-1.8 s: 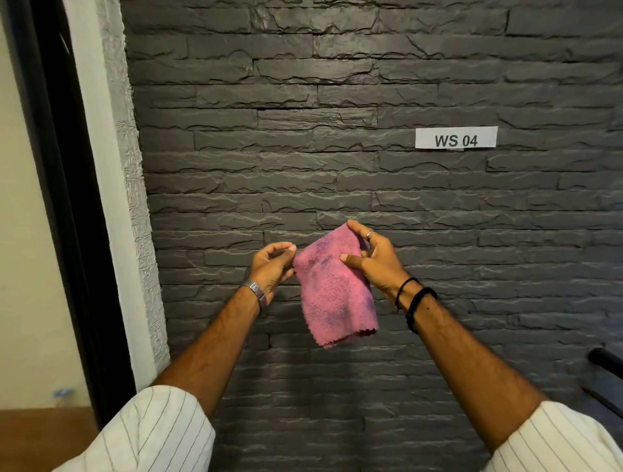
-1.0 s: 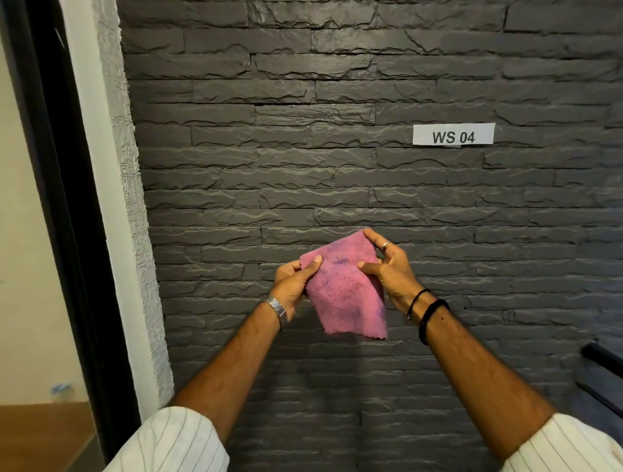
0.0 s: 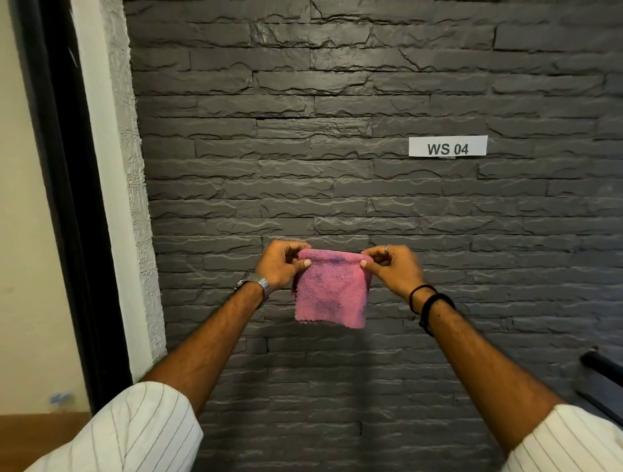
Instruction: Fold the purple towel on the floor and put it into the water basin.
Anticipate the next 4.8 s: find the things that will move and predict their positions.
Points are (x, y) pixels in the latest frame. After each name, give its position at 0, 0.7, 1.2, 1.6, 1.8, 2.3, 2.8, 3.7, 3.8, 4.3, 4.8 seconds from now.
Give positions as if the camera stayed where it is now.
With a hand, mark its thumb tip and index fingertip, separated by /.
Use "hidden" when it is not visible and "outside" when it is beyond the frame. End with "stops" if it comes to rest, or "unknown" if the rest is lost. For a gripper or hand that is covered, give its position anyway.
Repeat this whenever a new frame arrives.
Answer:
pink-purple towel: (332, 288) (331, 292) (337, 253) (335, 257) (334, 260) (329, 277) (330, 277) (330, 279) (328, 281) (326, 276) (330, 290)
left hand: (307, 264)/(310, 250) (303, 268)/(302, 256) (304, 216)/(298, 213) (307, 220)/(302, 218) (300, 229)/(304, 224) (311, 267)/(313, 250) (304, 262)/(299, 258) (300, 274)/(304, 255) (298, 272)/(302, 257) (292, 259)/(295, 262) (327, 282)/(330, 278)
right hand: (362, 263)/(362, 255) (361, 259)/(362, 258) (377, 209)/(376, 211) (374, 235)/(358, 227) (350, 243)/(356, 222) (350, 270)/(348, 242) (362, 261)/(361, 250) (351, 289)/(354, 256) (352, 287)/(351, 259) (363, 264)/(354, 275) (325, 247)/(318, 240)

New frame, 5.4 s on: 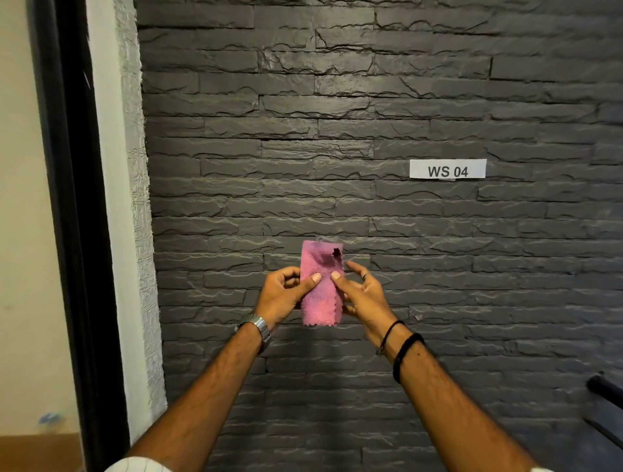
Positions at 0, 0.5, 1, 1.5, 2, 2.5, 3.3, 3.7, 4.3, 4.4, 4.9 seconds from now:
pink-purple towel: (322, 283) (312, 310) (323, 310) (357, 319) (432, 297) outside hidden hidden hidden hidden hidden
left hand: (316, 279)/(313, 277) (293, 259)/(294, 266) (309, 300)/(315, 304) (351, 291)/(349, 300) (399, 297)/(402, 295) outside unknown
right hand: (332, 278)/(345, 267) (324, 309)/(328, 285) (335, 305)/(331, 293) (354, 293)/(356, 286) (467, 292)/(473, 289) outside unknown

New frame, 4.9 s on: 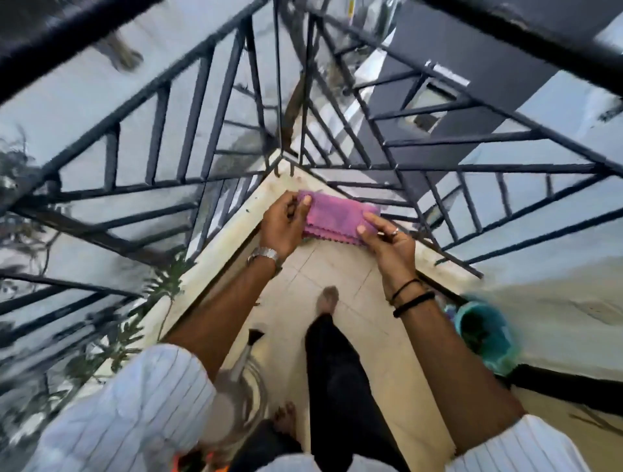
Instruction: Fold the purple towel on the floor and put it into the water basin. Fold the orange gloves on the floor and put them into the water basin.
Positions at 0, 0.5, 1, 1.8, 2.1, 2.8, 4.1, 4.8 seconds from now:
pink-purple towel: (338, 217) (312, 219) (303, 218) (299, 221) (300, 224) (296, 217) hidden hidden
left hand: (307, 195)/(308, 205) (297, 219)/(296, 226) (291, 227)/(292, 222) (298, 229)/(289, 224) (296, 231)/(279, 221) (293, 257)/(282, 243) outside unknown
right hand: (357, 228)/(361, 214) (327, 221)/(327, 213) (315, 218)/(313, 213) (306, 226)/(304, 220) (297, 233)/(298, 229) (301, 242)/(296, 236) (300, 419)/(262, 425) outside

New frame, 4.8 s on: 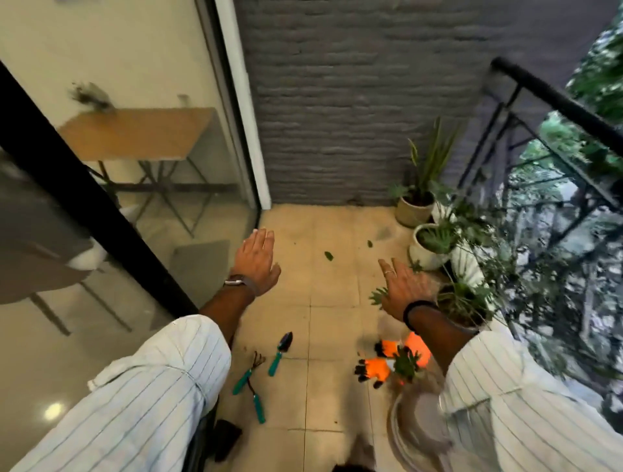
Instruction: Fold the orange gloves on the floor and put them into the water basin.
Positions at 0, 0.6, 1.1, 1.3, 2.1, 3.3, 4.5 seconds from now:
orange and grey glove: (389, 348) (389, 348) (389, 348) (389, 348) (389, 348) (389, 348) (343, 198)
left hand: (274, 264)/(266, 233) (277, 183)/(266, 158) (283, 119)/(273, 105) (287, 93)/(278, 70) (329, 224)/(324, 220) (336, 297)/(333, 297) (347, 151)/(347, 156)
right hand: (380, 287)/(382, 253) (376, 187)/(375, 159) (349, 135)/(352, 107) (342, 102)/(346, 77) (354, 239)/(362, 236) (358, 320)/(363, 325) (353, 154)/(357, 152)

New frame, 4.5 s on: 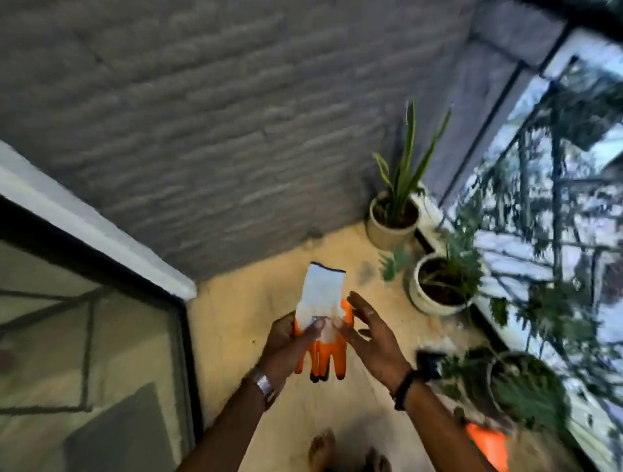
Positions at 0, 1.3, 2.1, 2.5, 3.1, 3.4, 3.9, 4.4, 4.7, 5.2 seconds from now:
orange and grey glove: (322, 319) (397, 260) (422, 326) outside hidden hidden hidden hidden hidden outside
left hand: (322, 320)/(324, 323) (444, 305)/(414, 231) (446, 367)/(451, 342) outside unknown
right hand: (337, 323)/(341, 301) (508, 320)/(503, 245) (496, 400)/(510, 346) outside unknown

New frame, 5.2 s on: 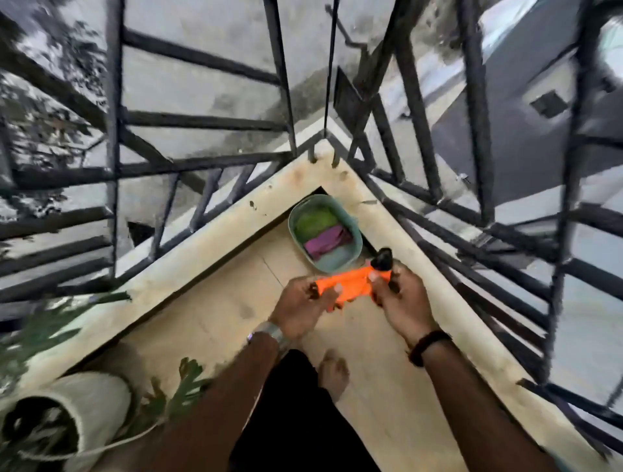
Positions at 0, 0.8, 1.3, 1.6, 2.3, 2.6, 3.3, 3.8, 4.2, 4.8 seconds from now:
orange and grey glove: (350, 284) (339, 256) (333, 256) (332, 254) (332, 256) (331, 264) (311, 253) hidden hidden hidden
left hand: (341, 289)/(337, 301) (330, 257)/(330, 254) (324, 262)/(326, 254) (325, 253)/(320, 254) (322, 267)/(321, 263) (325, 273)/(319, 271) (254, 277)/(218, 261) unknown
right hand: (372, 274)/(371, 276) (338, 246)/(343, 246) (336, 236)/(332, 228) (327, 223)/(324, 219) (332, 262)/(336, 260) (330, 269)/(334, 268) (295, 276)/(297, 232) outside unknown

